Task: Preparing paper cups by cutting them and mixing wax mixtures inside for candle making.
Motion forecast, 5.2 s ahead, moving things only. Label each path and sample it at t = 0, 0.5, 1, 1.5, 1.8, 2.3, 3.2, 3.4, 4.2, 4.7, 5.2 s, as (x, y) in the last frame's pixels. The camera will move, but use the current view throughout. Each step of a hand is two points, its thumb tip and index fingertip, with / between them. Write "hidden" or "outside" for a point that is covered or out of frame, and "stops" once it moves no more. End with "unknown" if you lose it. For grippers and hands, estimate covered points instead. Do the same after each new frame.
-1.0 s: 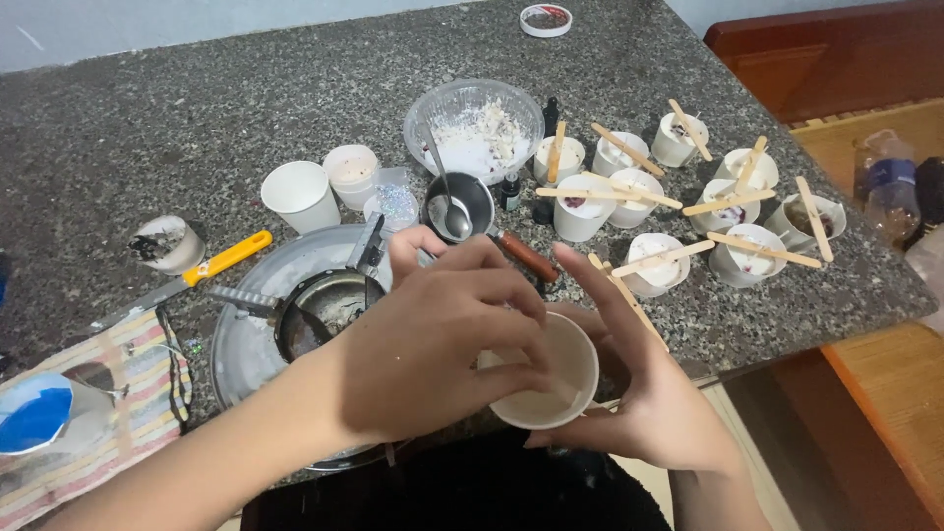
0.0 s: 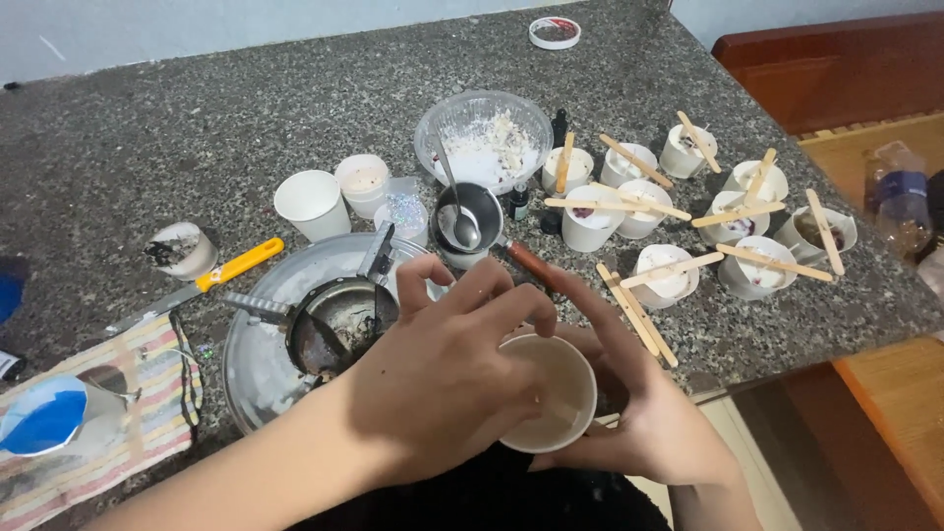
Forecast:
white paper cup of melted wax: (540, 392) (540, 391) (540, 394) (533, 394) (529, 393) (532, 392) (526, 379) (517, 387) stops
wooden stirring stick: (546, 401) (549, 401) (549, 404) (540, 406) (538, 404) (549, 406) (539, 381) (530, 391) stops
left hand: (535, 385)/(522, 400) (523, 372)/(517, 395) (526, 388)/(520, 405) (532, 398)/(519, 396) (520, 395)/(499, 398) (525, 385)/(520, 391) (489, 336)/(492, 372) (516, 322)/(488, 378) (508, 319)/(484, 381) (486, 323)/(487, 379) (480, 341)/(472, 394)
right hand: (520, 452)/(534, 260) (526, 463)/(542, 269) (525, 470)/(537, 269) (528, 465)/(552, 276) (522, 459)/(541, 274) (522, 457)/(542, 265) (519, 443)/(529, 258) (512, 450)/(518, 258) (509, 458)/(519, 268) stops

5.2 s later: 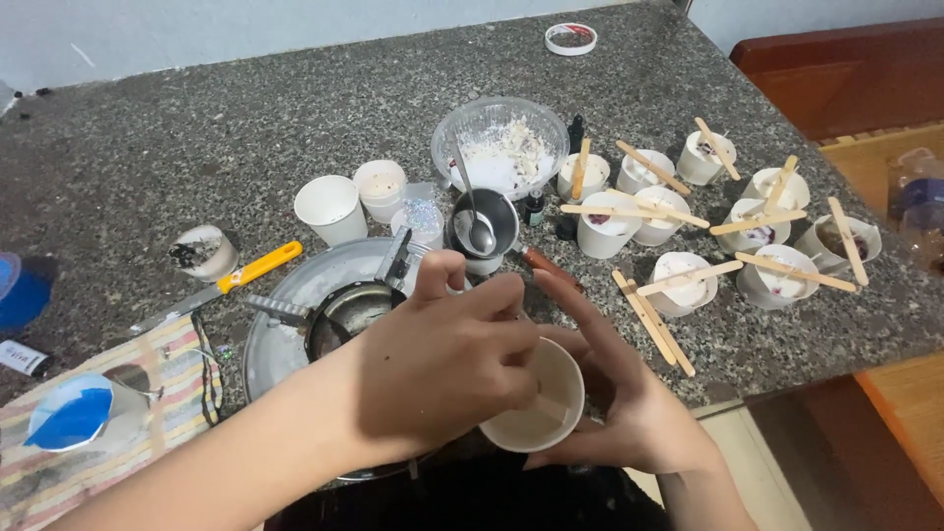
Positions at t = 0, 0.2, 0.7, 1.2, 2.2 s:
left hand: (495, 347)/(486, 400) (508, 355)/(515, 383) (497, 361)/(493, 403) (503, 353)/(496, 395) (477, 363)/(490, 390)
right hand: (526, 463)/(539, 275) (526, 469)/(539, 272) (524, 466)/(530, 279) (523, 466)/(530, 284) (527, 473)/(541, 296)

